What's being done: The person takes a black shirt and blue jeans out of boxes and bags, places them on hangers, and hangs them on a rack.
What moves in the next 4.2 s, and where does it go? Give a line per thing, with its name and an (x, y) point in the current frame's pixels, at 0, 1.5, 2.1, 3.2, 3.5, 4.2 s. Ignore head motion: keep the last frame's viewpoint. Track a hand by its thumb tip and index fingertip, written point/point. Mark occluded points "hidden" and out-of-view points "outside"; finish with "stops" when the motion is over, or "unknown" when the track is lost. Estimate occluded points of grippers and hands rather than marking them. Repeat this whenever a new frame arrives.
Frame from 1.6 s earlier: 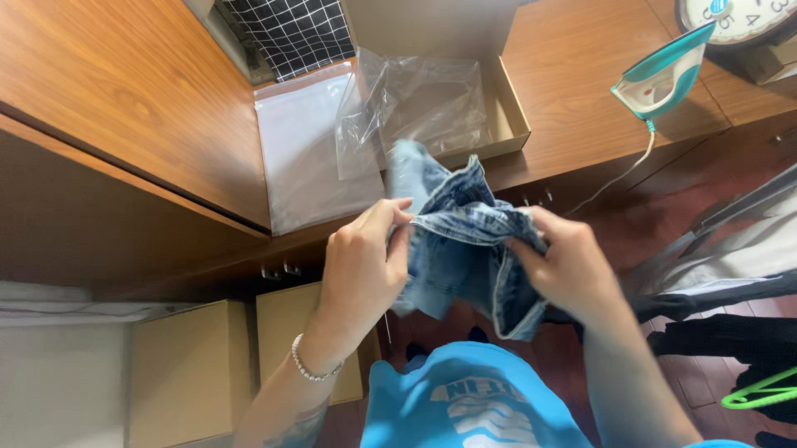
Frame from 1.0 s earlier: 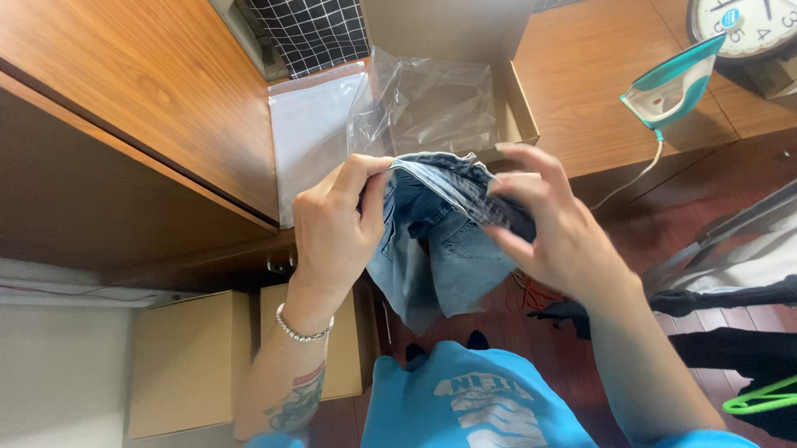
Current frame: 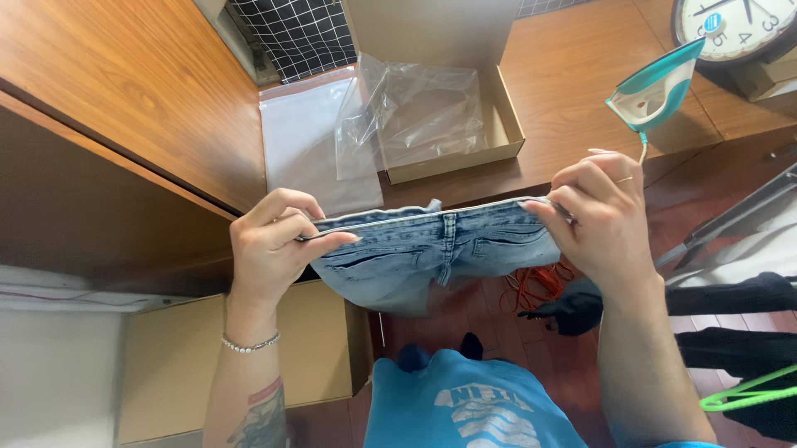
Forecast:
blue denim shorts: (436, 246) outside outside outside outside (546, 444)
green plastic hanger: (751, 392) (751, 392) outside outside (782, 418) (612, 423)
left hand: (348, 241)/(310, 247) outside/(491, 398) outside/(490, 403) outside outside/(482, 436) (491, 425)/(448, 371)
right hand: (525, 201)/(550, 208) (778, 436)/outside outside outside outside outside

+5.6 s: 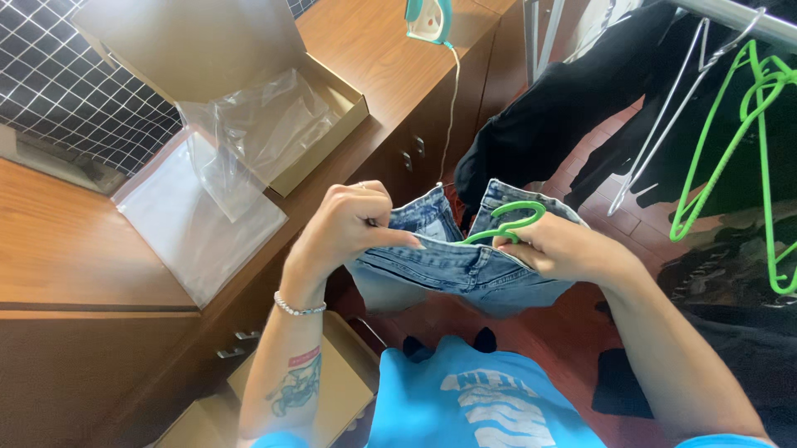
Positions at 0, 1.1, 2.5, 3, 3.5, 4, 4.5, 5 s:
blue denim shorts: (461, 255) (494, 249) (475, 243) (462, 262) (547, 307) (587, 246) (576, 169) (576, 143)
green plastic hanger: (492, 234) (479, 220) (464, 209) (477, 213) (548, 232) (625, 160) (669, 67) (684, 28)
left hand: (418, 242)/(367, 235) (437, 244)/(430, 241) (421, 245)/(427, 229) (422, 260)/(419, 209) (488, 239)/(495, 213) (526, 170)/(541, 135) (541, 118)/(556, 93) (560, 117)/(572, 95)
right hand: (500, 251)/(505, 256) (499, 231)/(500, 238) (548, 208)/(544, 179) (527, 260)/(525, 259) (572, 332)/(561, 330) (579, 258)/(563, 248) (587, 161)/(584, 162) (599, 106)/(605, 114)

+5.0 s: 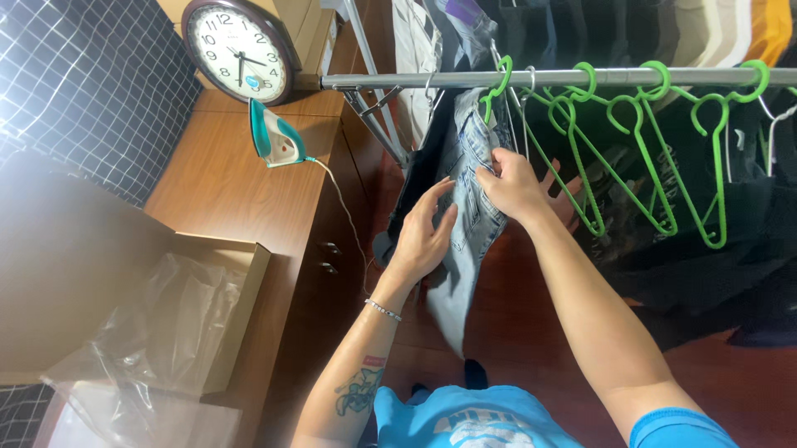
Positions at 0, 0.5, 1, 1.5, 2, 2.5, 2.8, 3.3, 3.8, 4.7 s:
clear plastic zip bag: (149, 336) (149, 336) (149, 336) (149, 336) (55, 408) outside outside outside outside outside
left hand: (456, 204)/(452, 181) (429, 228)/(422, 205) (278, 344)/(264, 329) (107, 417)/(70, 439) outside/(6, 436) outside outside outside outside outside
right hand: (471, 171)/(478, 172) (479, 181)/(493, 169) (344, 297)/(335, 293) (216, 330)/(213, 325) (116, 341)/(107, 327) (8, 383)/(27, 376) outside (84, 418)/(98, 418) (93, 402)/(105, 402) (90, 424)/(105, 416)

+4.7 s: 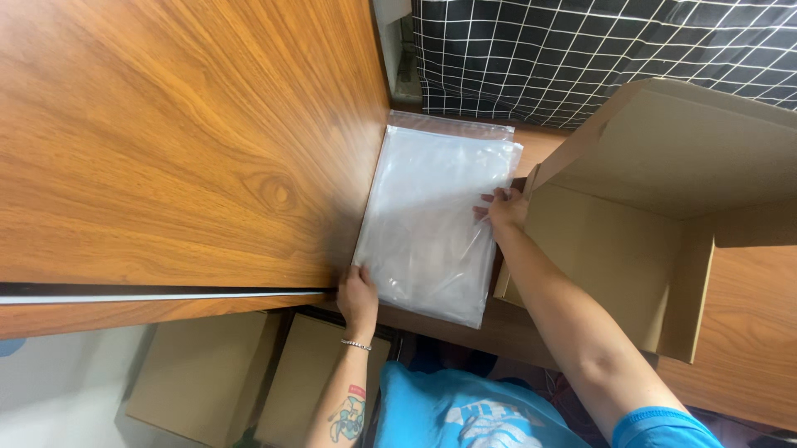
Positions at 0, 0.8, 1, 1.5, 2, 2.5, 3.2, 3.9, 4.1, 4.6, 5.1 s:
brown cardboard box: (619, 224) (619, 224) (619, 224) (619, 224) (649, 247) (613, 250) (630, 241) (657, 270) (656, 269) (655, 263) (657, 259)
left hand: (366, 268)/(366, 279) (431, 257)/(419, 231) (432, 254)/(419, 226) (590, 138)/(584, 90) (619, 187)/(618, 156) (521, 309)/(543, 271) (557, 276)/(577, 233) (587, 227)/(589, 204) (596, 228)/(586, 202) (589, 226)/(573, 201) (588, 222)/(568, 189)
right hand: (483, 187)/(486, 191) (447, 254)/(450, 232) (461, 260)/(459, 237) outside outside (730, 376)/(763, 330) (789, 366)/(785, 308) outside outside outside outside

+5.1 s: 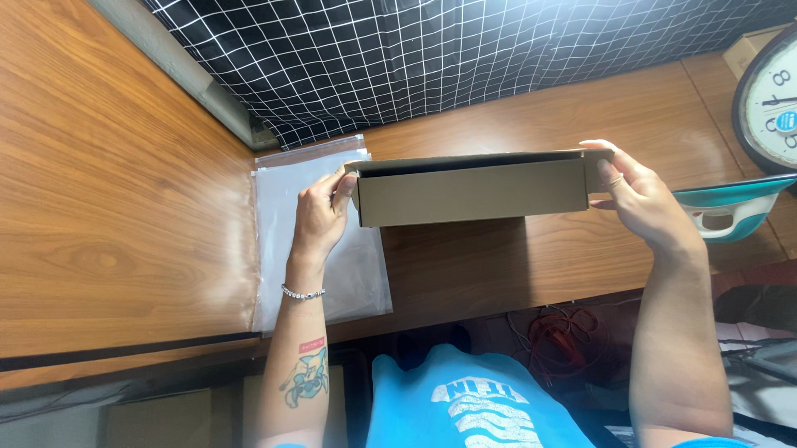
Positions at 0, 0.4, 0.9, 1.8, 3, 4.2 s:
brown cardboard box: (473, 190) (471, 189) (471, 187) (470, 195) (426, 256) outside
left hand: (353, 180)/(349, 163) (350, 176)/(344, 192) (359, 205)/(358, 181) (360, 177)/(361, 176) (360, 362)/(335, 333) outside
right hand: (600, 161)/(577, 149) (599, 159)/(577, 148) (595, 179)/(575, 157) (589, 163)/(584, 152) (522, 246)/(540, 226) (192, 435)/(173, 409)

